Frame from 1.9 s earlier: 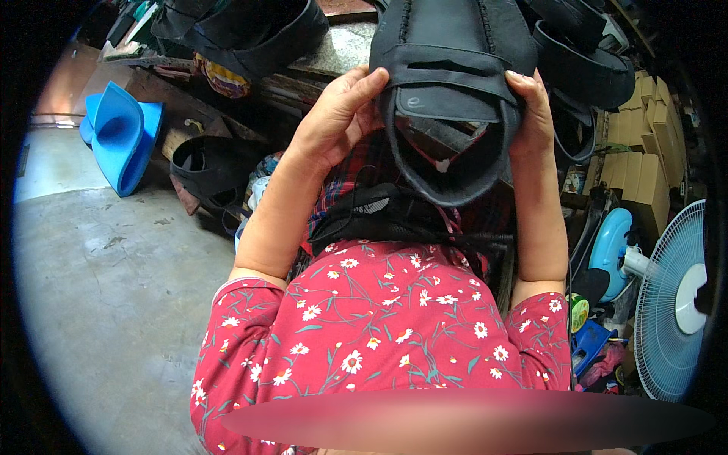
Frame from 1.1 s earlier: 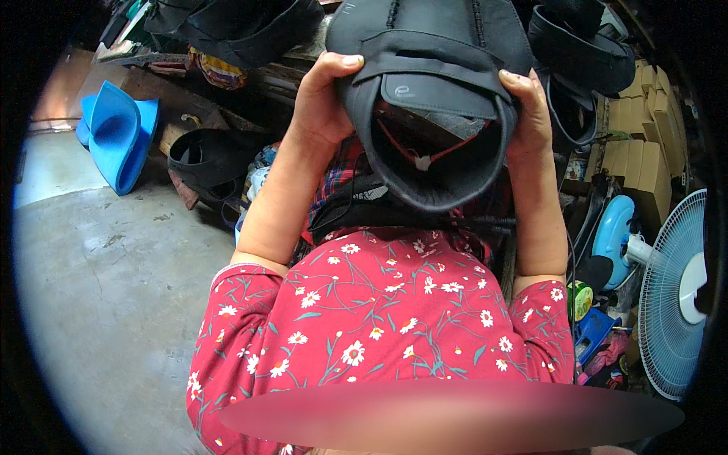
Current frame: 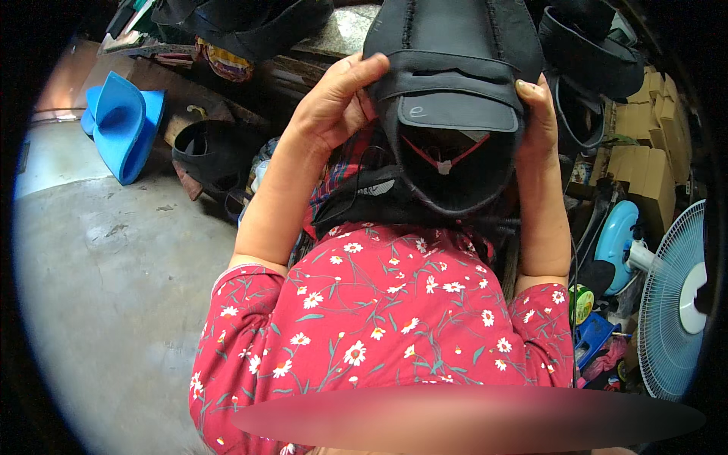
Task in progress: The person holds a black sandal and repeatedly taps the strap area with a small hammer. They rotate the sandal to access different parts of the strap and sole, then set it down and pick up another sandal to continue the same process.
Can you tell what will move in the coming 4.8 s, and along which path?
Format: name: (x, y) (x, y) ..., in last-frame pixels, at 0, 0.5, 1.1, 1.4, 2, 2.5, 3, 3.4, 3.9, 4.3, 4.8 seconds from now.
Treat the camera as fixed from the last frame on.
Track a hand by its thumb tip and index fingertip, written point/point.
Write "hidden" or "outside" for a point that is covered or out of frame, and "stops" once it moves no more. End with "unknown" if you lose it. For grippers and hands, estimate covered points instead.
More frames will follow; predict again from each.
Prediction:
black leather sandal upper with strap: (453, 89) (439, 91) (455, 101) (463, 96) (469, 85) (465, 81) (456, 79) (435, 74) (436, 71) (425, 78) (439, 78)
left hand: (380, 53)/(394, 52) (389, 94)/(399, 64) (397, 90)/(415, 64) (408, 81)/(424, 57) (418, 86)/(428, 55) (410, 77)/(423, 53) (410, 95)/(411, 40) (376, 72)/(395, 45) (373, 61)/(394, 43) (364, 68)/(394, 45) (370, 60)/(407, 39)
right hand: (516, 82)/(510, 60) (502, 109)/(498, 62) (518, 110)/(517, 97) (524, 103)/(517, 91) (525, 101)/(519, 94) (522, 90)/(515, 83) (510, 84)/(505, 76) (497, 78)/(492, 65) (494, 74)/(494, 56) (487, 78)/(483, 63) (500, 79)/(487, 79)

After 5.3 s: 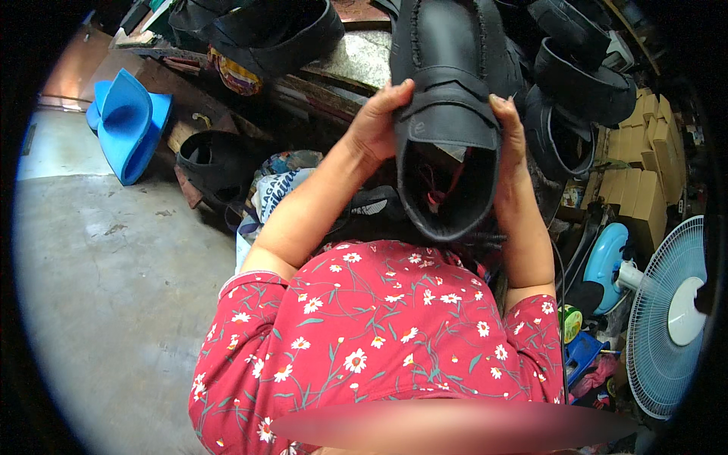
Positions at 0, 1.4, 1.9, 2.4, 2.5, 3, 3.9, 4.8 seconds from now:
black leather sandal upper with strap: (448, 100) (270, 93) (325, 72) (423, 91) (424, 96) (439, 91) (441, 68) (435, 73)
left hand: (399, 76)/(437, 75) (225, 154)/(235, 96) (252, 115)/(287, 59) (357, 88)/(393, 49) (367, 91)/(399, 53) (393, 86)/(413, 54) (414, 71)/(421, 43) (402, 55)/(404, 42)
right hand: (491, 96)/(471, 95) (401, 55)/(400, 7) (412, 23)/outside (550, 51)/(468, 32) (538, 48)/(480, 24) (518, 51)/(499, 23) (491, 65)/(471, 37) (489, 68)/(474, 42)

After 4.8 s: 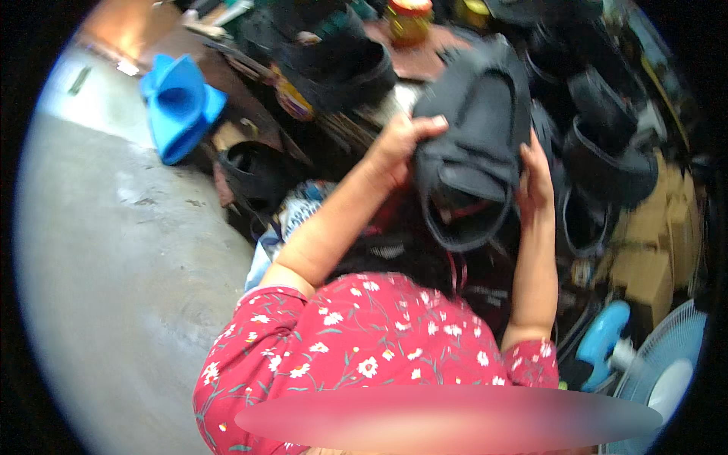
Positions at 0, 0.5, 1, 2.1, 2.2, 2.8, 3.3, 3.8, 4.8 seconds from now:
black leather sandal upper with strap: (472, 142) (463, 154) (459, 156) (463, 142) (463, 141) (474, 143) (482, 138) (459, 153) (455, 147)
left hand: (445, 122)/(449, 107) (426, 127)/(438, 118) (419, 132)/(436, 120) (428, 118)/(418, 94) (429, 120)/(410, 89) (461, 179)/(463, 171) (484, 196)/(481, 171) (425, 143)/(435, 123) (424, 125)/(410, 104)
right hand: (521, 146)/(513, 115) (503, 160)/(510, 124) (503, 161)/(495, 125) (502, 153)/(501, 122) (502, 153)/(501, 122) (495, 159)/(501, 123) (517, 162)/(508, 120) (505, 161)/(507, 123) (498, 162)/(488, 144)

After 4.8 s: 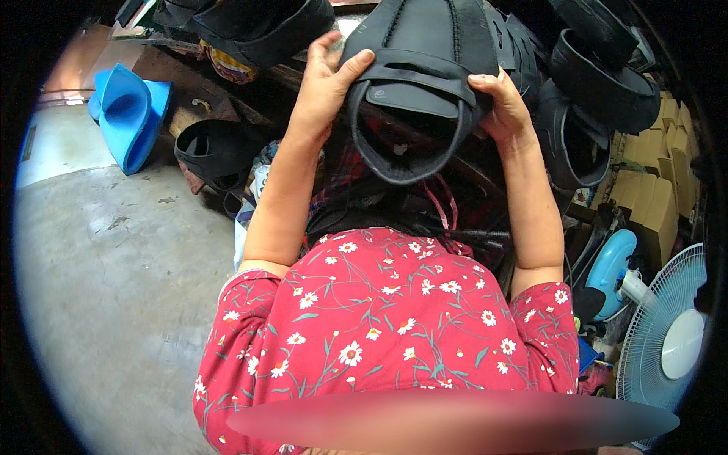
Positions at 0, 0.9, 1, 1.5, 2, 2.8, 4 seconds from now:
black leather sandal upper with strap: (417, 71) (442, 67) (453, 66) (427, 79) (418, 76) (421, 75) (449, 59)
left hand: (372, 53)/(353, 34) (429, 102)/(432, 92) (405, 76)/(387, 43) (378, 80)/(393, 50) (369, 90)/(385, 49) (369, 64)/(384, 42) (419, 75)/(372, 16)
right hand: (473, 81)/(458, 63) (484, 77)/(475, 57) (496, 76)/(488, 57) (492, 82)/(481, 47) (468, 90)/(474, 49) (484, 71)/(487, 39) (505, 64)/(498, 35)

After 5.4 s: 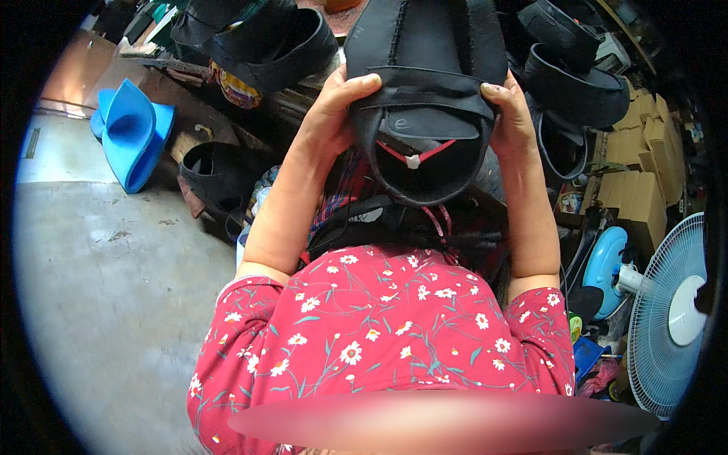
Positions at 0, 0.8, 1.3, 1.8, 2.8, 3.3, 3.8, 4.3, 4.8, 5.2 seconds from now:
black leather sandal upper with strap: (424, 85) (412, 90) (413, 78) (424, 74) (427, 74) (415, 80) (418, 75) (421, 73) (415, 78) (405, 85)
left hand: (376, 80)/(389, 57) (358, 81)/(376, 63) (358, 72)/(385, 63) (379, 75)/(366, 63) (363, 77)/(365, 41) (372, 71)/(385, 68) (369, 70)/(357, 59) (421, 104)/(437, 78) (416, 110)/(433, 85) (415, 106)/(424, 89)
right hand: (483, 87)/(475, 52) (461, 88)/(460, 59) (471, 70)/(455, 40) (471, 66)/(457, 42) (475, 70)/(460, 51) (464, 73)/(451, 53) (467, 76)/(452, 51) (462, 73)/(448, 50) (456, 80)/(447, 51) (441, 90)/(430, 58)

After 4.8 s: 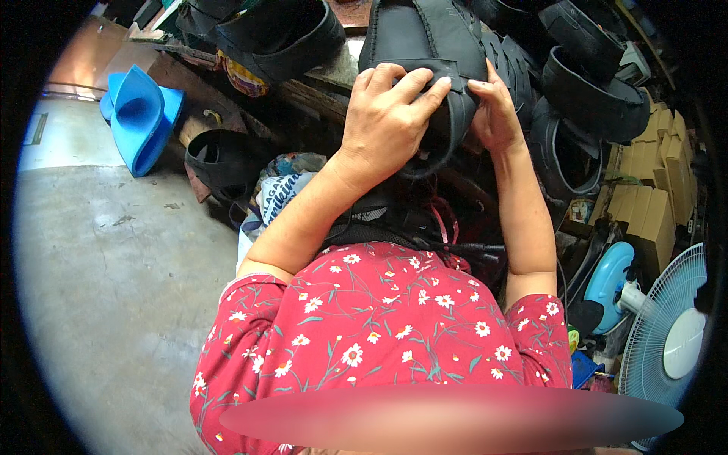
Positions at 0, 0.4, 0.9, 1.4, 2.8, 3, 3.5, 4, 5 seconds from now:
black leather sandal upper with strap: (425, 75) (415, 82) (410, 87) (409, 88) (422, 88) (428, 87) (422, 91) (421, 96) (415, 97)
left hand: (424, 109)/(444, 84) (424, 105)/(434, 88) (424, 92)/(420, 89) (416, 117)/(427, 103) (441, 78)/(433, 65) (426, 77)/(420, 61) (433, 83)/(426, 76) (426, 75)/(422, 67) (367, 76)/(381, 71)
right hand: (470, 80)/(462, 47) (453, 89)/(444, 54) (445, 88)/(438, 57) (445, 92)/(437, 57) (451, 95)/(447, 54) (457, 94)/(451, 55) (447, 99)/(449, 56) (444, 93)/(443, 57) (463, 95)/(459, 74)

